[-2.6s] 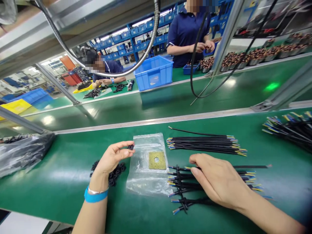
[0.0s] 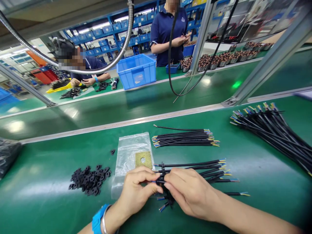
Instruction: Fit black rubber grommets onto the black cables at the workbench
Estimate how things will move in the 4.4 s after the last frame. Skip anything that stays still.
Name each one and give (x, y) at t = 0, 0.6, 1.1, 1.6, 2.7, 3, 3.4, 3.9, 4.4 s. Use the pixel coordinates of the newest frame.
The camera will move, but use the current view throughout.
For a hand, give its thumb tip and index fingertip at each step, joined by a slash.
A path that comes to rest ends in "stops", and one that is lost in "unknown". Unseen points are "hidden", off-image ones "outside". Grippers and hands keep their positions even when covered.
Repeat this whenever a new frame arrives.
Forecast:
black cable: (200, 187) (193, 172) (190, 166) (190, 165) hidden hidden hidden hidden hidden
black rubber grommet: (160, 181) (164, 169) (164, 167) (164, 168) hidden hidden hidden hidden hidden
black cable: (182, 129) (182, 129) (182, 129) (180, 130) (193, 171) (194, 178) (195, 178) (197, 184) (196, 188)
black rubber grommet: (113, 152) (113, 152) (113, 152) (124, 152) (149, 162) (148, 165) (147, 164) (154, 175) (159, 184)
left hand: (163, 188)/(163, 180) (154, 175)/(152, 160) (112, 151)/(115, 150) (128, 153)/(125, 149) (148, 162)/(148, 154) (147, 161)/(143, 159) (149, 166)/(144, 159) (160, 185)/(155, 174) (164, 190)/(164, 183)
right hand: (169, 184)/(166, 187) (174, 170)/(173, 177) (172, 167)/(167, 167) (172, 139)/(171, 140) (170, 165)/(167, 164) (167, 166)/(164, 165) (169, 169)/(166, 168) (168, 179)/(165, 179) (166, 184)/(166, 195)

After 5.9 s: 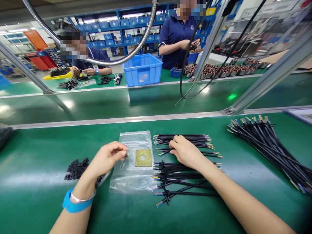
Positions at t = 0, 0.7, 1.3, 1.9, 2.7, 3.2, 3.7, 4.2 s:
black cable: (190, 152) (191, 158) (197, 178) (198, 178) (200, 184) (200, 185) hidden hidden
black rubber grommet: (126, 153) (149, 158) (152, 162) (153, 164) (162, 176) (164, 178) hidden hidden
left hand: (126, 152)/(126, 151) (151, 162)/(149, 164) (151, 160)/(147, 163) (155, 170)/(150, 163) (164, 184)/(162, 175) (168, 184)/(166, 171) (103, 166)/(105, 160) (104, 170)/(106, 168)
right hand: (172, 149)/(172, 149) (177, 154)/(171, 150) (171, 165)/(166, 164) (175, 166)/(170, 166) (169, 180)/(167, 184) (170, 175)/(172, 184) (174, 158)/(171, 157) (179, 148)/(178, 151)

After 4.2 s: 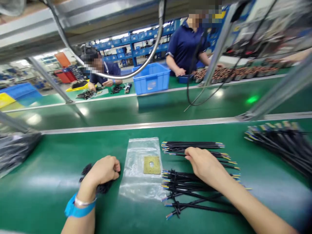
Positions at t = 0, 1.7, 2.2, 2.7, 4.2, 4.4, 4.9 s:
black cable: (202, 158) (224, 196) (226, 195) (224, 198) (208, 187) (212, 193) (211, 197)
black rubber grommet: (118, 172) (161, 170) hidden hidden (165, 177) (168, 179) (170, 186)
left hand: (114, 174)/(116, 173) (161, 170)/(159, 166) unknown
right hand: (189, 155)/(187, 159) (177, 179)/(171, 175) (172, 182)/(175, 181) (175, 182)/(173, 180) (181, 184)/(174, 184) (181, 183)/(176, 180) (178, 191)/(179, 200)

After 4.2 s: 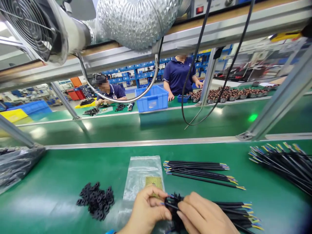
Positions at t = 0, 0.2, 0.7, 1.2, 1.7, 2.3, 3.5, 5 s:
black cable: (211, 213) (216, 222) (219, 231) outside (222, 233) (209, 199) hidden hidden
black rubber grommet: (168, 202) (170, 204) (174, 214) (177, 219) (177, 215) (179, 193) hidden hidden
black cable: hidden hidden hidden hidden hidden hidden (216, 185) (221, 220)
black rubber grommet: hidden hidden hidden hidden hidden hidden (117, 186) (164, 187)
left hand: (176, 218)/(166, 198) (172, 217)/(169, 199) (176, 221)/(177, 209) (184, 227)/(182, 218) (181, 221)/(181, 217) (116, 191)/(116, 179) (118, 187)/(118, 180) (164, 184)/(159, 190)
right hand: (185, 211)/(178, 211) (185, 210)/(179, 205) (182, 220)/(184, 232) (183, 217)/(185, 233) (181, 215)/(185, 231) (186, 192)/(183, 194) (192, 176)/(193, 179) (189, 198)/(178, 191)

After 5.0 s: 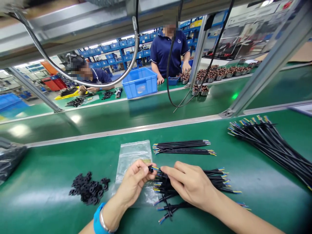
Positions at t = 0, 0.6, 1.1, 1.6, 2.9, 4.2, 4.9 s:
black cable: (199, 188) (202, 191) (201, 194) (199, 196) (194, 181) hidden hidden
black rubber grommet: (151, 168) (151, 171) (155, 177) (160, 185) (165, 171) hidden hidden
left hand: (150, 166)/(146, 172) (155, 174)/(148, 171) (157, 184)/(151, 174) (163, 192)/(159, 184) (154, 172)/(151, 167) (100, 179)/(103, 178) (116, 174)/(121, 166)
right hand: (173, 175)/(163, 170) (172, 182)/(162, 178) (172, 182)/(161, 179) (170, 188)/(168, 193) (172, 170)/(169, 173) (172, 158)/(170, 155) unknown

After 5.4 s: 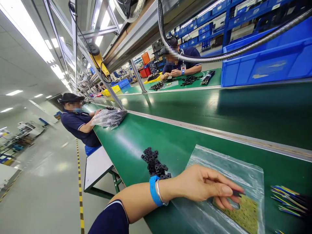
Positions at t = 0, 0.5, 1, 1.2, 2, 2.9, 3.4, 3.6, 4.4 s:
black rubber grommet: (236, 194) (233, 190) (253, 214) (267, 223) outside outside outside outside outside
left hand: (238, 195)/(248, 193) (227, 190)/(230, 191) (251, 219)/(245, 222) (261, 216)/(260, 222) (281, 233)/(262, 229) outside outside outside outside

